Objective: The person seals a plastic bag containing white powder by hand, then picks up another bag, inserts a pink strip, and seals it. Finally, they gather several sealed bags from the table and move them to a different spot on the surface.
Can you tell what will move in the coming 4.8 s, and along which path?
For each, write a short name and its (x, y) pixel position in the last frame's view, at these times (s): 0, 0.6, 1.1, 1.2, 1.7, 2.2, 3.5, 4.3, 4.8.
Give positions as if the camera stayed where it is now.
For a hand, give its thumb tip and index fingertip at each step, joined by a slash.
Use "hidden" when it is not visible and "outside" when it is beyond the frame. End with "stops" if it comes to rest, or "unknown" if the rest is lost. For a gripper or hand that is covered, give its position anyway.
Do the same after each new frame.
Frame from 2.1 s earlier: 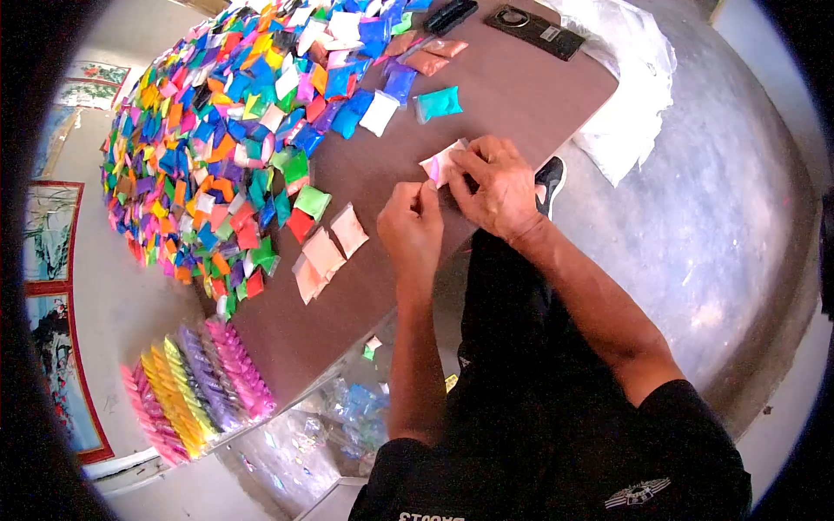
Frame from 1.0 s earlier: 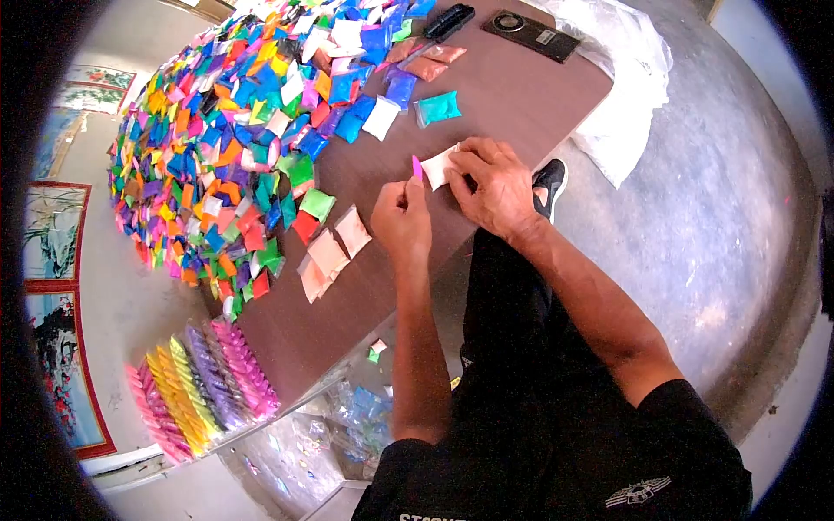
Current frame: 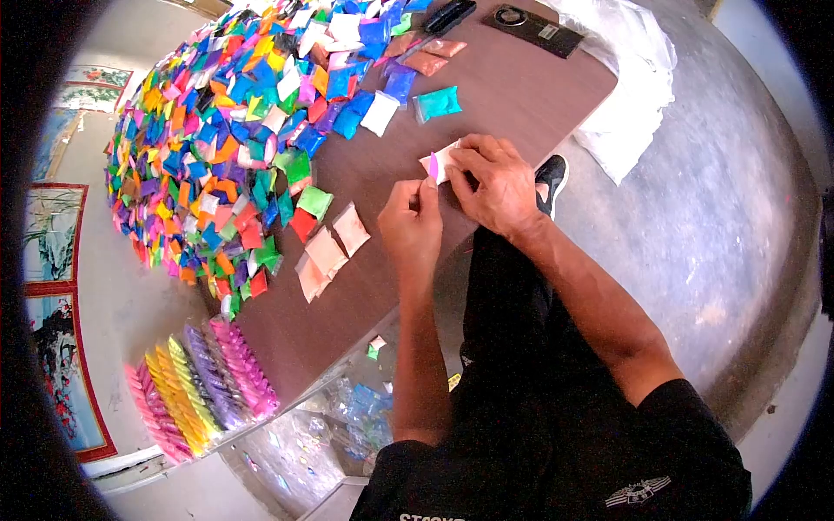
pink plastic strip: (433, 165) (429, 164) (415, 163) (414, 162) (422, 160) (433, 159) (439, 160) (438, 160) (413, 160)
left hand: (430, 180)/(427, 193) (423, 180)/(422, 191) (415, 177)/(414, 190) (411, 179)/(411, 190) (423, 173)/(418, 186) (433, 173)/(429, 181) (439, 172)/(433, 184) (435, 176)/(431, 188) (413, 174)/(414, 188)

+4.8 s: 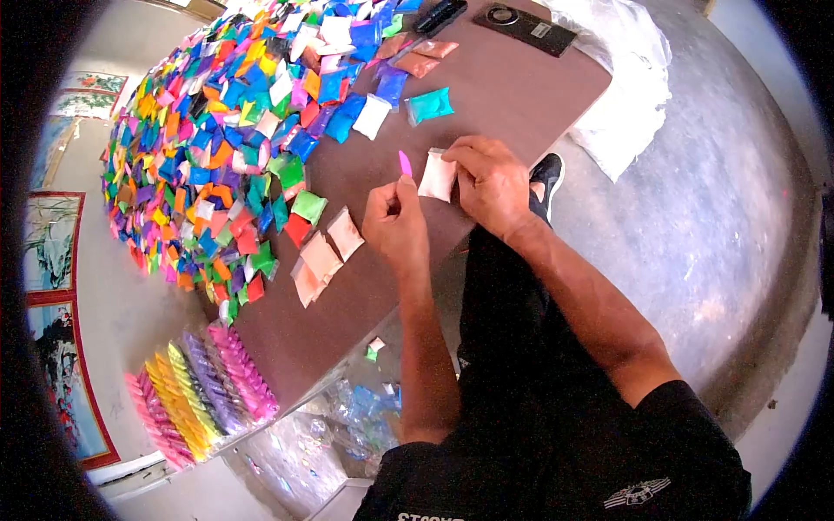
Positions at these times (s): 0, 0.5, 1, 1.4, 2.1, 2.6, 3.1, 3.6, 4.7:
pink plastic strip: (405, 164) (423, 162) (435, 165) (419, 161) (414, 160) (425, 163) (401, 160) (409, 157) (423, 168)
left hand: (405, 178)/(407, 192) (420, 175)/(419, 186) (432, 178)/(427, 185) (416, 174)/(415, 182) (413, 174)/(412, 183) (422, 175)/(418, 182) (399, 173)/(401, 182) (405, 172)/(406, 180) (420, 181)/(416, 188)
right hand: (462, 164)/(452, 157) (448, 180)/(449, 162) (452, 181)/(450, 163) (453, 180)/(449, 165) (457, 178)/(451, 164) (451, 187)/(450, 167) (438, 193)/(440, 167) (451, 162)/(449, 156) (449, 173)/(451, 165)

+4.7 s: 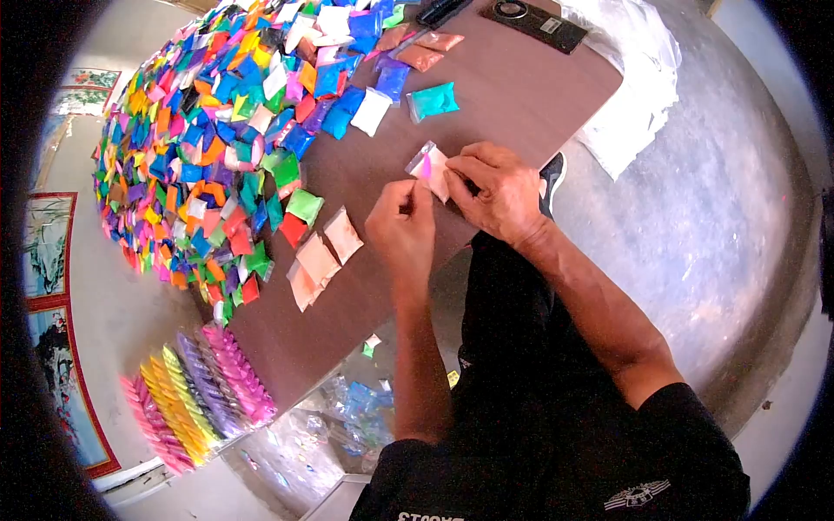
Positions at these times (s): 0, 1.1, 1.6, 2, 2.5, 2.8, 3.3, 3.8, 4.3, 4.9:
pink plastic strip: (426, 168) (412, 155) (425, 147) (417, 156) (405, 163) (434, 176) (406, 174) (406, 172) (427, 172) (432, 175)
left hand: (423, 182)/(419, 189) (409, 169)/(405, 177) (412, 157)/(407, 161) (404, 174)/(401, 180) (400, 177)/(397, 184) (429, 193)/(423, 198) (404, 189)/(400, 197) (403, 187)/(402, 195) (421, 187)/(416, 194) (426, 193)/(422, 200)
right hand: (454, 175)/(457, 167) (455, 175)/(456, 167) (455, 173)/(457, 167) (456, 175)/(457, 169) (456, 173)/(459, 169) (455, 175)/(459, 169) (457, 176)/(462, 174) (443, 175)/(433, 161) (446, 175)/(443, 164) (446, 172)/(446, 160)

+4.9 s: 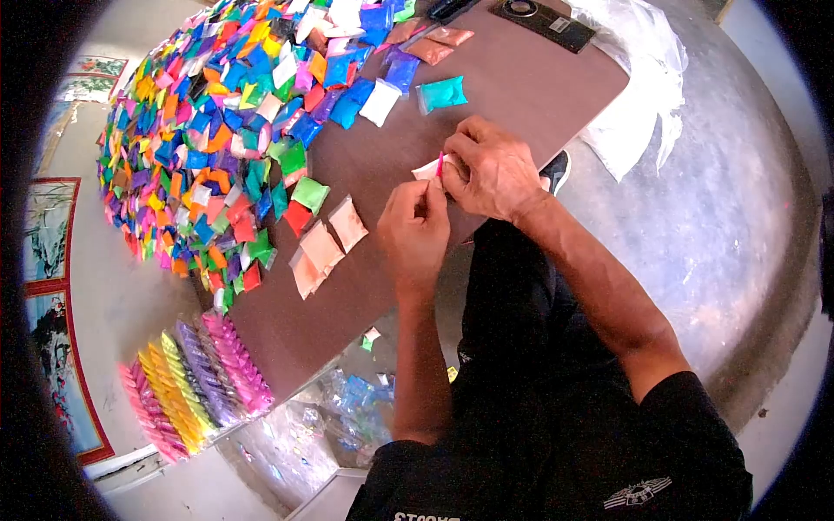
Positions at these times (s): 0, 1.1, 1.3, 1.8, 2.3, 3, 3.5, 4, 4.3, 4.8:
pink plastic strip: (439, 165) (420, 162) (414, 161) (428, 161) (440, 161) (433, 162) (400, 163) (410, 161) stops
left hand: (433, 183)/(429, 190) (419, 175)/(416, 185) (413, 176)/(410, 186) (422, 175)/(420, 184) (434, 178)/(429, 184) (429, 178)/(425, 187) (399, 178)/(397, 187) (409, 173)/(406, 183) stops
right hand: (454, 163)/(453, 151) (453, 163)/(463, 159) (454, 165)/(462, 160) (454, 164)/(462, 159) (453, 164)/(461, 158) (455, 164)/(461, 158) (454, 163)/(461, 157) (448, 169)/(460, 161) (445, 172)/(455, 156) (447, 183)/(447, 155)

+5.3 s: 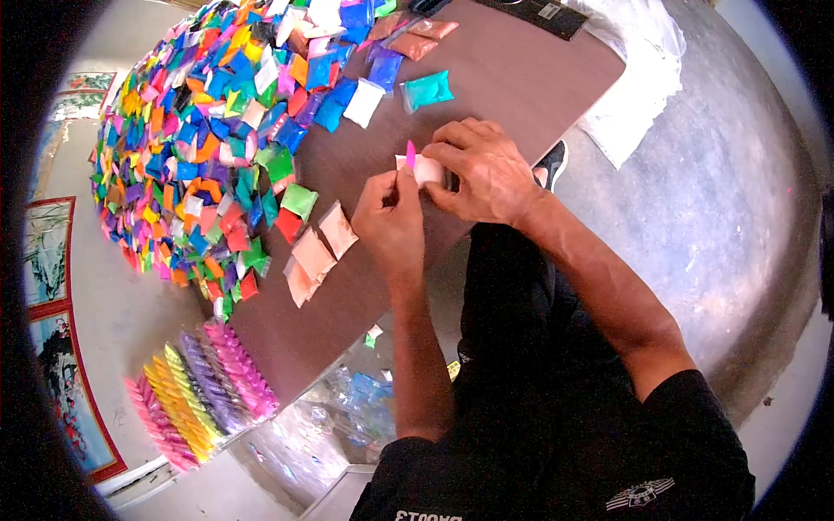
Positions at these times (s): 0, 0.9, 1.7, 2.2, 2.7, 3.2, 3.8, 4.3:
pale peach powder bag: (421, 171) (421, 168) (422, 152) (424, 149) (423, 149) (424, 155) (422, 156) (416, 152)
pink plastic strip: (410, 154) (404, 155) (391, 155) (406, 153) (420, 152) (412, 153) (398, 154) (407, 154)
right hand: (437, 185)/(430, 155) (436, 181)/(434, 154) (433, 166)/(442, 144) (438, 162)/(441, 142) (434, 161)/(445, 146) (437, 161)/(443, 140) (441, 166)/(444, 148) (445, 163)/(435, 150)

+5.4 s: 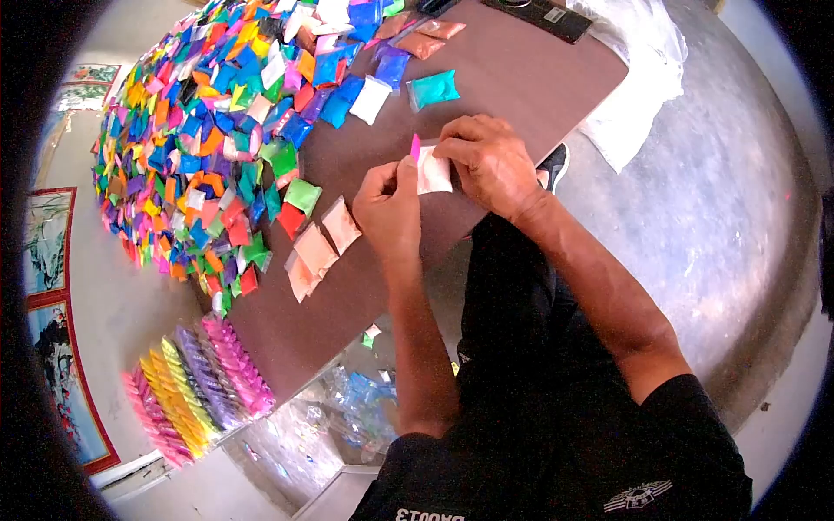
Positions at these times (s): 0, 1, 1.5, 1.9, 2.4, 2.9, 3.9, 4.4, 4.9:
pale peach powder bag: (434, 171) (430, 169) (423, 166) (345, 206) (332, 225) stops
pink plastic strip: (416, 147) (248, 224) (253, 246) stops
off-white powder bag: (259, 109) (259, 109) (259, 109) (259, 109) (259, 109) (259, 109) (259, 109) (256, 104) (304, 112)
left hand: (405, 160)/(403, 167) (251, 245)/(254, 247) (253, 259)/(253, 262) (251, 257)/(252, 260) stops
right hand: (455, 162)/(440, 155) (434, 183)/(433, 153) (430, 189)/(423, 166) (355, 226)/(346, 211) (341, 247)/(332, 235) (342, 247)/(331, 233) (246, 139)/(248, 123) (252, 123)/(258, 102) (298, 121)/(303, 120)

